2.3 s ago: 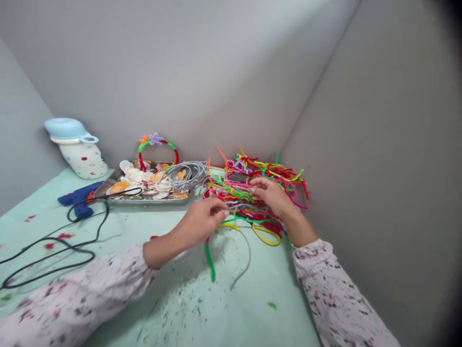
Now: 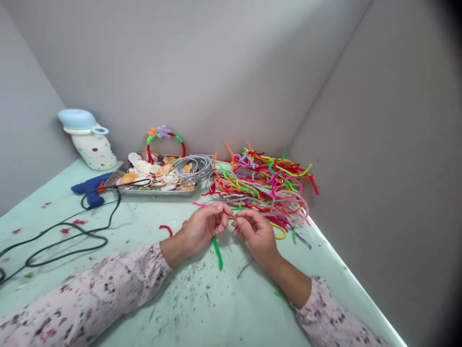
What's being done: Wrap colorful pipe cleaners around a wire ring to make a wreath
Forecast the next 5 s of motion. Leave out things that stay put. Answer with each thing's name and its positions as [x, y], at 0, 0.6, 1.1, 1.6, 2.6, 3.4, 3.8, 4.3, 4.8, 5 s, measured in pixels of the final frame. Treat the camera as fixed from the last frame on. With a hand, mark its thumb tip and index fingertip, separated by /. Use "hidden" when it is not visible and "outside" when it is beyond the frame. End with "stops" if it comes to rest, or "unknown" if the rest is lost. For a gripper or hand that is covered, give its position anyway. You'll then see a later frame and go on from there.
long pink pipe cleaner: [263, 214] [285, 210] [292, 202] [286, 200] [298, 206] [307, 209] [276, 223] [274, 216] [276, 221] [275, 222]
left hand: [224, 208]/[231, 213] [220, 202]/[228, 205] [229, 209]/[227, 218] [231, 211]/[229, 212] [230, 213]/[226, 221] [231, 211]/[230, 224] [232, 218]/[228, 224] [230, 222]/[229, 225] [228, 221]/[230, 222] [230, 219]/[229, 220]
right hand: [237, 220]/[234, 218] [255, 207]/[249, 210] [264, 202]/[258, 205] [249, 210]/[247, 204] [246, 208]/[243, 212] [249, 209]/[246, 211] [243, 213]/[242, 216] [245, 212]/[246, 223] [245, 213]/[245, 223] [242, 216]/[240, 217]

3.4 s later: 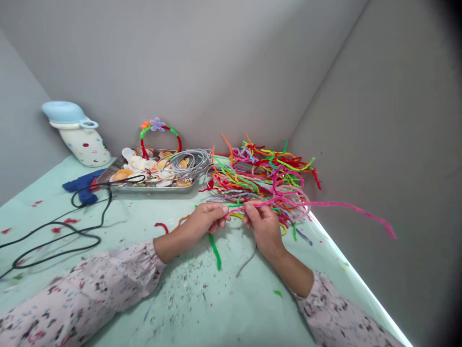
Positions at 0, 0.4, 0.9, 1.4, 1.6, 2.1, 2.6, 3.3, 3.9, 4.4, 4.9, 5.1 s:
long pink pipe cleaner: [309, 203] [276, 218] [274, 212] [276, 216] [276, 218] [281, 232] [282, 231] [276, 221] [281, 232] [277, 222] [279, 224] [282, 224]
left hand: [229, 207]/[228, 220] [230, 214]/[226, 220] [228, 218]/[227, 221] [226, 217]/[228, 218] [228, 215]/[227, 216] [228, 217]/[227, 219] [227, 211]/[224, 212] [230, 206]/[226, 209] [228, 202]/[224, 217] [230, 209]/[226, 220] [231, 209]/[228, 222] [232, 214]/[230, 222]
right hand: [247, 204]/[244, 207] [242, 209]/[241, 212] [244, 207]/[245, 219] [243, 209]/[244, 218] [241, 211]/[239, 213] [238, 212]/[233, 213] [237, 212]/[233, 214] [238, 210]/[236, 216] [239, 211]/[236, 212] [241, 208]/[240, 217] [239, 211]/[237, 216] [240, 210]/[240, 220]

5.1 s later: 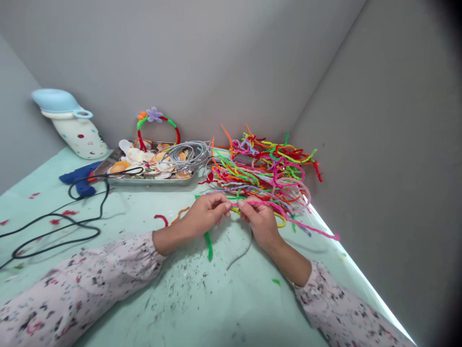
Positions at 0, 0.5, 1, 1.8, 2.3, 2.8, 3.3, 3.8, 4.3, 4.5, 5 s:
long pink pipe cleaner: [282, 215] [274, 208] [281, 230] [283, 229] [286, 218] [273, 204] [274, 200] [236, 206] [280, 242] [279, 243] [245, 206]
left hand: [232, 205]/[230, 213] [229, 205]/[227, 214] [228, 204]/[225, 211] [227, 191]/[231, 208] [232, 201]/[229, 213] [228, 204]/[228, 212] [220, 199]/[219, 206] [220, 196]/[218, 202] [227, 191]/[227, 201] [227, 193]/[225, 200] [222, 195]/[221, 197]
right hand: [240, 202]/[240, 211] [241, 203]/[239, 196] [238, 202]/[236, 203] [241, 202]/[240, 204] [243, 201]/[241, 207] [242, 202]/[240, 204] [240, 208]/[236, 199] [240, 209]/[235, 212] [247, 206]/[246, 216] [244, 208]/[239, 211] [239, 214]/[236, 203]

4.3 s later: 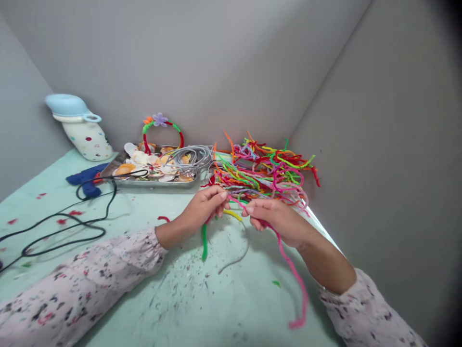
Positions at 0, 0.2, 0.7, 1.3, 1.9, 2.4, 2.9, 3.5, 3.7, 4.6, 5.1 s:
long pink pipe cleaner: [280, 246] [279, 247] [245, 209] [302, 243] [302, 219] [305, 193] [275, 196] [305, 198] [295, 193] [278, 189] [298, 200]
left hand: [228, 194]/[228, 204] [228, 196]/[226, 203] [223, 197]/[222, 200] [228, 198]/[226, 202] [224, 201]/[221, 206] [231, 205]/[226, 210] [229, 207]/[234, 207] [230, 206]/[227, 216] [231, 210]/[228, 214] [223, 206]/[226, 208] [222, 191]/[225, 205]
right hand: [247, 210]/[247, 219] [244, 211]/[240, 214] [239, 217]/[237, 206] [247, 210]/[246, 221] [238, 212]/[235, 198] [246, 205]/[243, 206] [249, 199]/[247, 205] [245, 205]/[242, 203] [245, 205]/[242, 204] [243, 204]/[243, 212] [248, 203]/[244, 204]

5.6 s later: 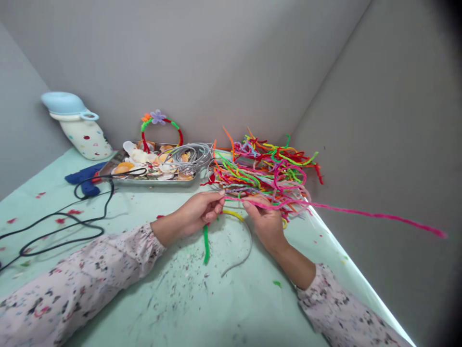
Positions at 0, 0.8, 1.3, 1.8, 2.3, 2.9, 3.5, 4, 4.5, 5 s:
long pink pipe cleaner: [314, 204] [274, 193] [305, 196] [294, 190] [275, 190] [276, 188] [270, 194] [276, 190] [287, 180] [256, 199]
left hand: [227, 193]/[220, 206] [227, 211]/[223, 216] [229, 194]/[227, 210] [232, 204]/[227, 212] [232, 210]/[225, 216] [233, 202]/[228, 208] [231, 210]/[236, 211] [233, 206]/[230, 213] [233, 208]/[232, 215] [227, 207]/[231, 211]
right hand: [246, 202]/[242, 202] [247, 199]/[249, 208] [247, 203]/[242, 202] [248, 199]/[247, 206] [247, 199]/[248, 206] [247, 202]/[245, 196] [255, 195]/[255, 202] [248, 201]/[243, 195] [249, 201]/[246, 182] [252, 203]/[243, 180]

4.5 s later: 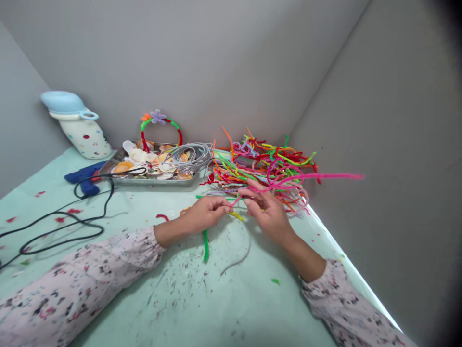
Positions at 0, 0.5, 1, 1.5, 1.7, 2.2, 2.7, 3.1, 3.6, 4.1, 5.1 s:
long pink pipe cleaner: [285, 180] [255, 200] [259, 190] [263, 181] [279, 180] [282, 176] [278, 182] [274, 182] [263, 176] [271, 184] [268, 215]
left hand: [232, 208]/[231, 215] [226, 207]/[230, 211] [225, 211]/[231, 209] [229, 206]/[232, 210] [227, 209]/[232, 213] [238, 214]/[236, 221] [233, 200]/[229, 212] [229, 198]/[229, 208] [228, 199]/[229, 209] [227, 197]/[228, 207] [224, 202]/[222, 210]
right hand: [247, 201]/[245, 182] [250, 203]/[242, 180] [255, 214]/[252, 178] [257, 200]/[257, 174] [258, 190]/[259, 193] [256, 185]/[259, 190] [268, 179]/[273, 192] [271, 178]/[271, 182] [274, 179]/[295, 152] [258, 197]/[250, 194] [270, 211]/[255, 211]

